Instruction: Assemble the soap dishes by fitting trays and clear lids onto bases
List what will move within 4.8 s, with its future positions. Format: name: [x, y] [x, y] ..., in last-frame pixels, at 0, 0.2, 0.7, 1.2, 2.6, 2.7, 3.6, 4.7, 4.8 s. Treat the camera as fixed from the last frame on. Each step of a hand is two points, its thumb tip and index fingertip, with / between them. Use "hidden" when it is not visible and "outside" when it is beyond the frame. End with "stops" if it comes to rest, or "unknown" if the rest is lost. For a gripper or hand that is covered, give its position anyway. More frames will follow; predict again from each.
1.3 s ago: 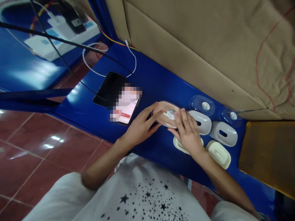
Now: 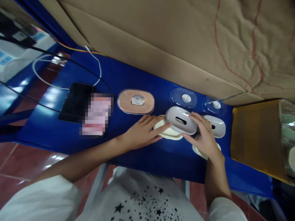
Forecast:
gray slotted soap tray: [181, 120] [174, 126] [169, 126] [168, 127] [166, 125] [167, 125] [169, 107] [171, 106] [171, 106]
gray slotted soap tray: [214, 126] [214, 126] [214, 126] [214, 126] [214, 126] [214, 126] [214, 126] [209, 122] [207, 123]
clear lid with sticker: [183, 98] [183, 98] [183, 98] [186, 109] [167, 123] [167, 123] [170, 105] stops
cream soap dish base: [203, 150] [203, 150] [203, 150] [203, 150] [203, 150] [203, 150] [203, 150] [180, 136] [180, 136]
left hand: [160, 135]/[170, 125] [160, 133]/[170, 122] [158, 133]/[166, 122] [159, 135]/[167, 123] [158, 132]/[167, 117] [159, 132]/[167, 117] [159, 130]/[167, 118] [168, 141]/[177, 131] [167, 139]/[175, 128]
right hand: [183, 133]/[188, 115] [177, 138]/[179, 119] [180, 127]/[183, 108] [183, 118]/[186, 102] [167, 136]/[165, 119] [167, 136]/[165, 119] [170, 120]/[170, 101] [203, 130]/[213, 114] [202, 131]/[210, 116]

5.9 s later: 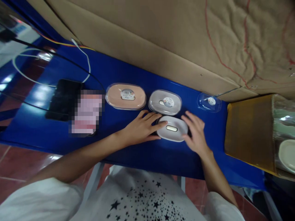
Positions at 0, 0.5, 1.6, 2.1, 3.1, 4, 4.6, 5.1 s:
peach slotted soap tray: [126, 97] [126, 97] [126, 97] [126, 97] [126, 97] [141, 121] [142, 132] [145, 134]
gray slotted soap tray: [172, 128] [172, 130] [170, 132] [169, 132] [170, 131] [210, 113] stops
clear lid with sticker: [126, 95] [126, 95] [126, 95] [126, 95] [126, 95] [139, 119] [134, 99] [131, 90]
clear lid with sticker: [209, 102] [195, 116] [171, 131] [170, 131] [170, 130] [211, 111] stops
left hand: [158, 136]/[166, 123] [159, 137]/[167, 124] [161, 139]/[170, 120] [160, 140]/[171, 122] [160, 140]/[170, 122] [140, 129]/[146, 110] [138, 109]/[141, 91] [141, 146]/[147, 134]
right hand: [179, 132]/[182, 114] [190, 124]/[197, 110] [170, 143]/[171, 125] [169, 143]/[169, 126] [169, 143]/[169, 126] [172, 137]/[166, 126] [157, 148]/[150, 139] [162, 145]/[156, 135]

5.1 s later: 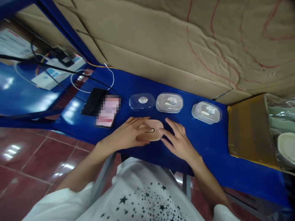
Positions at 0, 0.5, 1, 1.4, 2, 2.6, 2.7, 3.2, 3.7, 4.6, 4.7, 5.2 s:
peach slotted soap tray: [151, 130] [144, 115] [145, 111] [146, 111] [139, 111] stops
gray slotted soap tray: [169, 103] [169, 103] [169, 103] [172, 107] [172, 117] [170, 116] [169, 115] [170, 115] [178, 110] [169, 112] stops
gray slotted soap tray: [206, 113] [206, 113] [206, 113] [206, 113] [206, 113] [206, 113] [206, 113] [206, 113] [206, 113] [202, 111] [202, 112] [200, 120]
clear lid with sticker: [170, 101] [170, 101] [170, 101] [175, 104] [171, 94] stops
clear lid with sticker: [208, 111] [208, 111] [208, 111] [208, 111] [208, 111] [208, 111] [208, 111] [208, 111] [208, 111] [203, 109] [203, 110] [194, 98]
cream soap dish base: hidden hidden hidden hidden hidden hidden hidden hidden [174, 123] [174, 133] stops
left hand: [147, 141]/[152, 130] [144, 125]/[145, 112] [148, 119]/[152, 109] [156, 117]/[160, 110] [165, 129]/[166, 125] [166, 125]/[165, 124] [166, 124]/[165, 124] [166, 124]/[171, 116] [169, 134]/[169, 128] [168, 141]/[167, 140] [168, 142]/[166, 139] [168, 139]/[165, 137]
right hand: [164, 139]/[159, 129] [159, 142]/[154, 129] [171, 119]/[167, 105] [176, 111]/[174, 98] [174, 107]/[172, 101] [175, 124]/[169, 116] [174, 124]/[169, 116] [174, 124]/[169, 115] [178, 120]/[177, 109] [200, 119]/[200, 100] [200, 120]/[199, 102] [188, 107]/[191, 87]

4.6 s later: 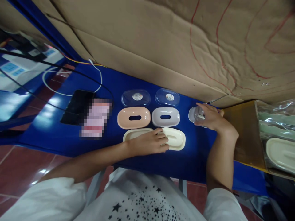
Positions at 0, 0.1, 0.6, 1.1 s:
gray slotted soap tray: [198, 115] [198, 116] [197, 125] [197, 125]
clear lid with sticker: [200, 114] [199, 114] [192, 104] [191, 105]
right hand: [196, 122]/[196, 104] [195, 124]/[195, 105] [184, 111]/[188, 92] [186, 112]/[187, 98]

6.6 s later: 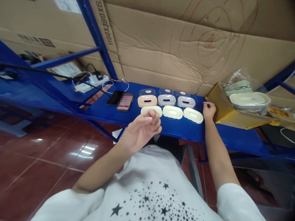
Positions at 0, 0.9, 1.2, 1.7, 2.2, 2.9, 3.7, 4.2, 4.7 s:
peach slotted soap tray: [147, 101] [147, 101] [147, 101] [146, 101] [150, 101] [148, 108] [150, 107] stops
clear lid with sticker: [147, 92] [147, 92] [147, 92] [147, 92] [147, 92] [147, 92] [149, 92] [149, 106] [151, 106]
left hand: [155, 119]/[148, 120] [153, 116]/[153, 110] [150, 113]/[147, 103] [151, 120]/[150, 106] [147, 116]/[143, 102] [146, 115]/[144, 105] [147, 115]/[141, 100] stops

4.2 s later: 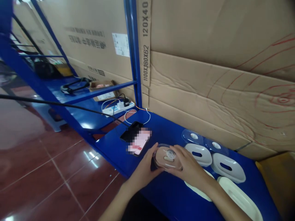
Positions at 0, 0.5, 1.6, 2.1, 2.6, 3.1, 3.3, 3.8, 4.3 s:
peach slotted soap tray: [168, 159] [170, 159] [168, 157] [170, 148] stops
gray slotted soap tray: [198, 155] [198, 155] [198, 155] [197, 155] [199, 160] [190, 170] [193, 173] [193, 173] [195, 175]
clear lid with sticker: [168, 156] [171, 157] [169, 154] [171, 146] stops
clear lid with sticker: [193, 137] [193, 137] [193, 137] [193, 137] [193, 137] [193, 137] [193, 137] [196, 147] [192, 167]
cream soap dish base: [201, 187] [201, 187] [201, 187] [201, 187] [197, 179] hidden hidden hidden hidden
left hand: [162, 168]/[157, 145] [162, 168]/[160, 146] [164, 166]/[166, 151] [173, 161]/[176, 148] [188, 184]/[192, 168] [184, 180]/[187, 170] [186, 181]/[187, 171] [185, 180]/[187, 167] [185, 179]/[182, 154]
right hand: [168, 170]/[169, 147] [172, 169]/[172, 149] [169, 169]/[169, 148] [199, 161]/[195, 143] [201, 172]/[196, 148] [190, 186]/[186, 158] [190, 159]/[188, 144] [193, 155]/[193, 138] [195, 175]/[189, 152]

